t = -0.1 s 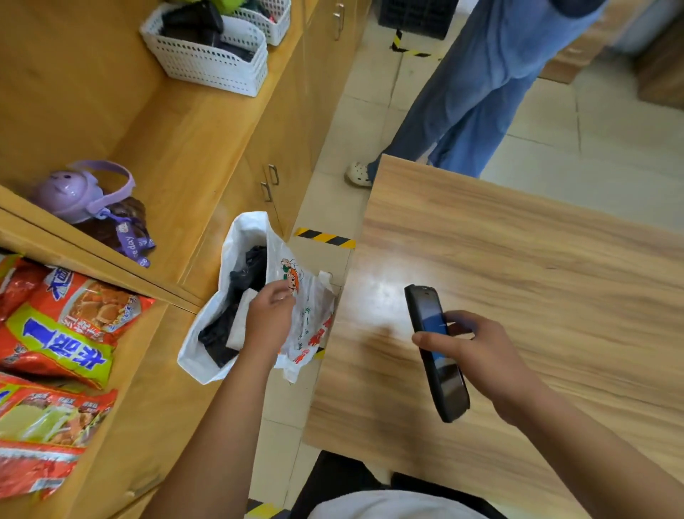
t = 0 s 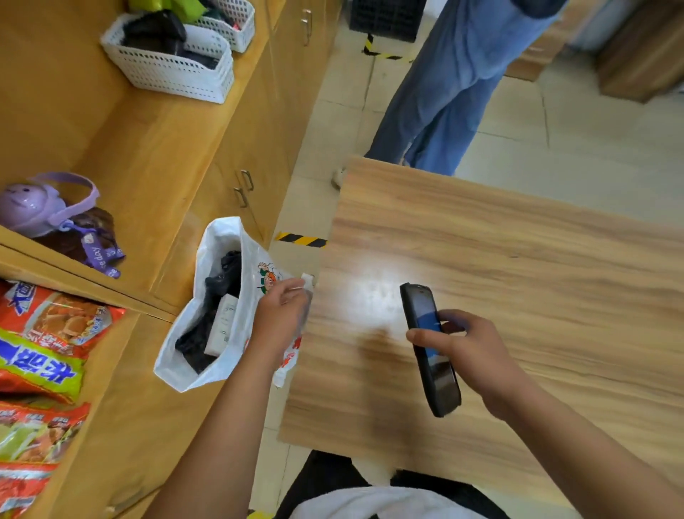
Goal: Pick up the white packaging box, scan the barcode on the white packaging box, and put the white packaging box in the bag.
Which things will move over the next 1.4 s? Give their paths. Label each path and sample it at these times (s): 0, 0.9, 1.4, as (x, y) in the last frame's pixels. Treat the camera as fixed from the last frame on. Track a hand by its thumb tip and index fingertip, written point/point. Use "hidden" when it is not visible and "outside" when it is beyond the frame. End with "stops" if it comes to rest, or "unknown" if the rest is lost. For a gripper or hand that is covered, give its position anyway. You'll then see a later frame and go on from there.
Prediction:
black handheld barcode scanner: (431, 349) outside outside
left hand: (302, 292)/(305, 279) (681, 423)/outside outside/(659, 423)
right hand: (408, 334)/(424, 323) outside outside

